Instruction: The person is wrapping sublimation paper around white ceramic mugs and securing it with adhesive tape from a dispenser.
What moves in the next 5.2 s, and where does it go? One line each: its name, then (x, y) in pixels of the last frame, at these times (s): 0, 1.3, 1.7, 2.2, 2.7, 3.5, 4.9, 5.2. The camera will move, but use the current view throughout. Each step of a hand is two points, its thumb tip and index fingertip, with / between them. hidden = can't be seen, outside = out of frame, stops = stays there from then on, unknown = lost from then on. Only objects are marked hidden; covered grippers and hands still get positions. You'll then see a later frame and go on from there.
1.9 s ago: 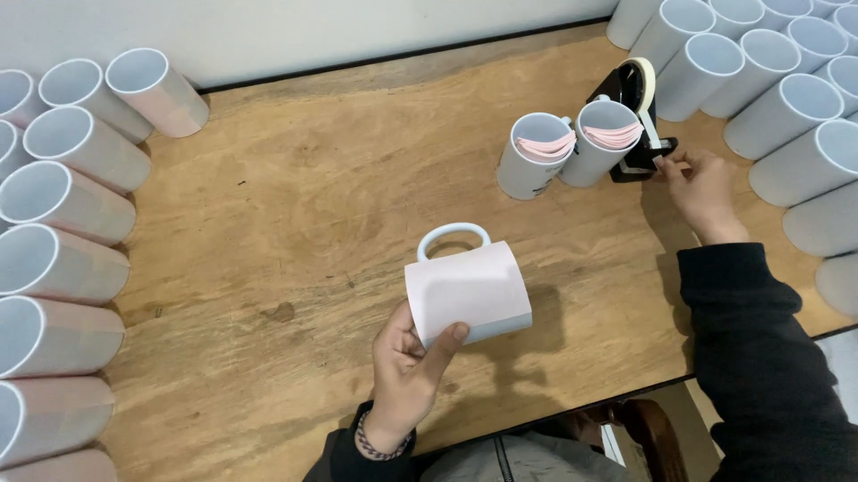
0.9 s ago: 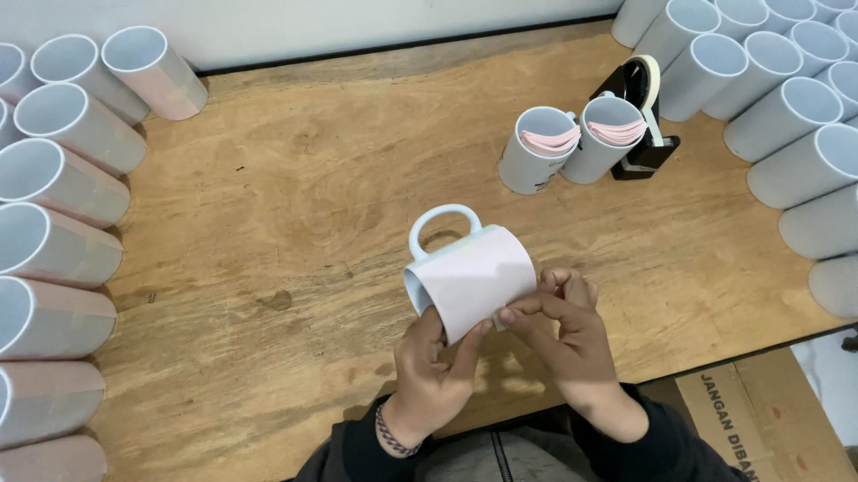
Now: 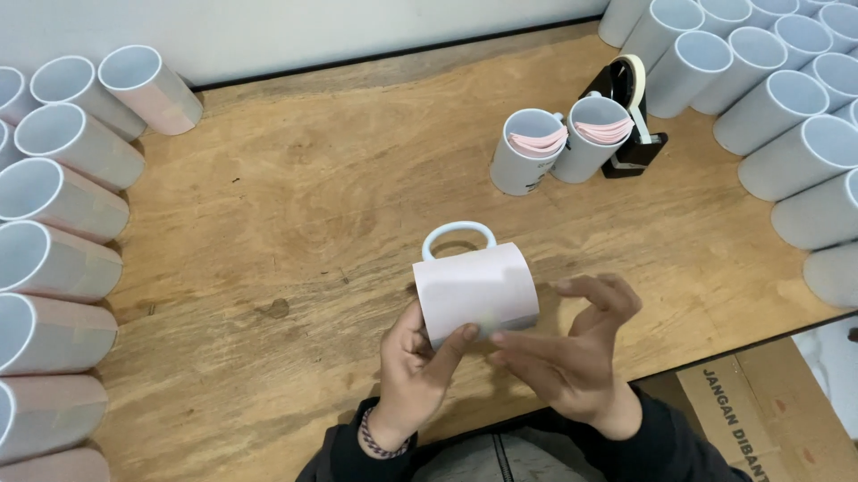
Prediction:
white ceramic mug: (476, 295) (495, 323) (451, 322) (444, 319) (449, 320) (452, 322) (458, 317) (474, 342)
pink sublimation paper sheet: (476, 287) (494, 295) hidden hidden hidden hidden hidden hidden
pink sublimation paper sheet: hidden hidden hidden hidden hidden hidden (586, 265) (499, 335)
small piece of adhesive tape: (488, 325) (513, 321) hidden hidden hidden hidden hidden hidden
left hand: (474, 328)/(465, 286) (482, 379)/(488, 312) (400, 316)/(439, 308) (394, 310)/(433, 299) (400, 313)/(438, 304) (404, 317)/(441, 313) (404, 317)/(443, 295) (461, 336)/(473, 331)
right hand: (498, 357)/(497, 341) (544, 310)/(511, 274) (575, 223)/(580, 193) (601, 123)/(597, 131) (605, 122)/(603, 123) (608, 119)/(601, 122) (577, 218)/(552, 238) (466, 310)/(475, 309)

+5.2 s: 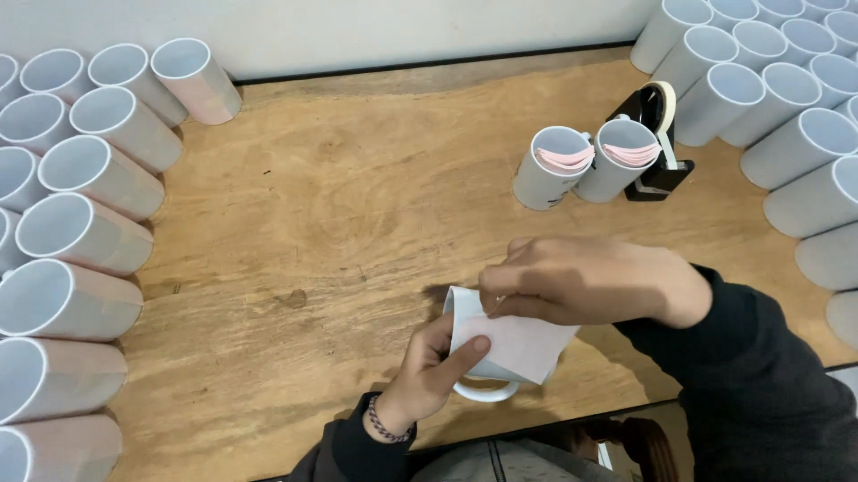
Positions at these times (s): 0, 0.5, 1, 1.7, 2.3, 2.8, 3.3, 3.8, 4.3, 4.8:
white ceramic mug: (493, 345) (465, 320) (460, 318) (462, 317) (453, 317) (447, 317) (452, 319) (454, 322) stops
pink sublimation paper sheet: (520, 340) (471, 292) (460, 317) (462, 323) (453, 322) (449, 315) (453, 326) (455, 331) stops
left hand: (481, 338)/(493, 335) (451, 318)/(457, 296) (438, 308)/(447, 287) (445, 305)/(461, 295) (441, 298)/(454, 291) (433, 286)/(444, 290) (437, 303)/(454, 306) (440, 311)/(454, 326) (439, 315)/(451, 336) (445, 315)/(461, 322)
right hand: (492, 312)/(499, 312) (478, 336)/(470, 281) (485, 350)/(476, 296) (485, 361)/(491, 289) (485, 356)/(483, 286) (482, 339)/(470, 273) (491, 365)/(486, 291) (495, 369)/(491, 296) (496, 372)/(491, 296) (493, 371)/(503, 297)

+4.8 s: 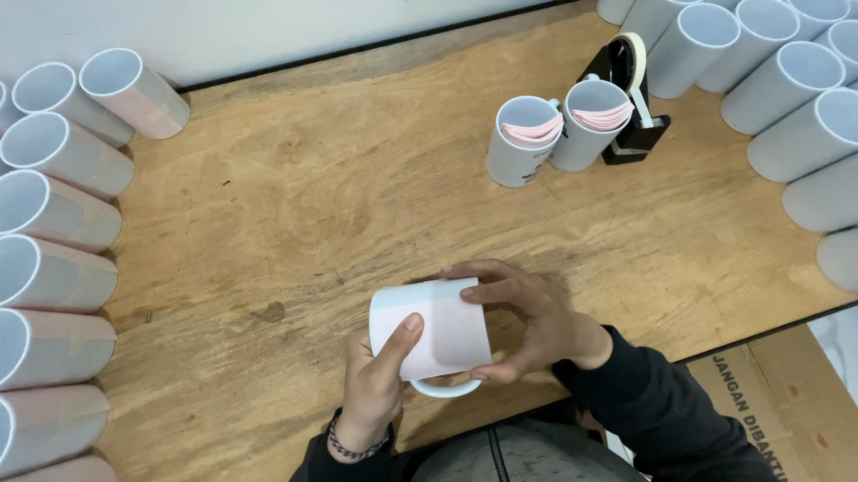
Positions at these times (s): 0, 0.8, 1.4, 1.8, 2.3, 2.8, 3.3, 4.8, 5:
white ceramic mug: (429, 329) (430, 329) (432, 330) (435, 333) (429, 331) (430, 330) (430, 332) (450, 346) (450, 349)
pink sublimation paper sheet: (432, 337) (433, 337) (434, 338) (438, 342) (433, 346) (434, 344) (434, 344) (450, 385) (448, 390)
small piece of adhesive tape: hidden hidden hidden hidden hidden hidden (659, 132) (483, 356) (480, 349)
left hand: (415, 320)/(434, 324) (414, 316)/(436, 320) (418, 316)/(436, 330) (420, 322)/(437, 340) (413, 330)/(412, 365) (416, 331)/(402, 371) (417, 331)/(409, 369) (468, 373)/(456, 401) (468, 377)/(465, 393)
right hand: (469, 374)/(466, 299) (471, 374)/(467, 300) (471, 377)/(468, 300) (492, 391)/(474, 298) (685, 105)/(678, 119) (655, 107)/(655, 117) (661, 122)/(660, 127) (496, 343)/(492, 350) (483, 350)/(483, 350)

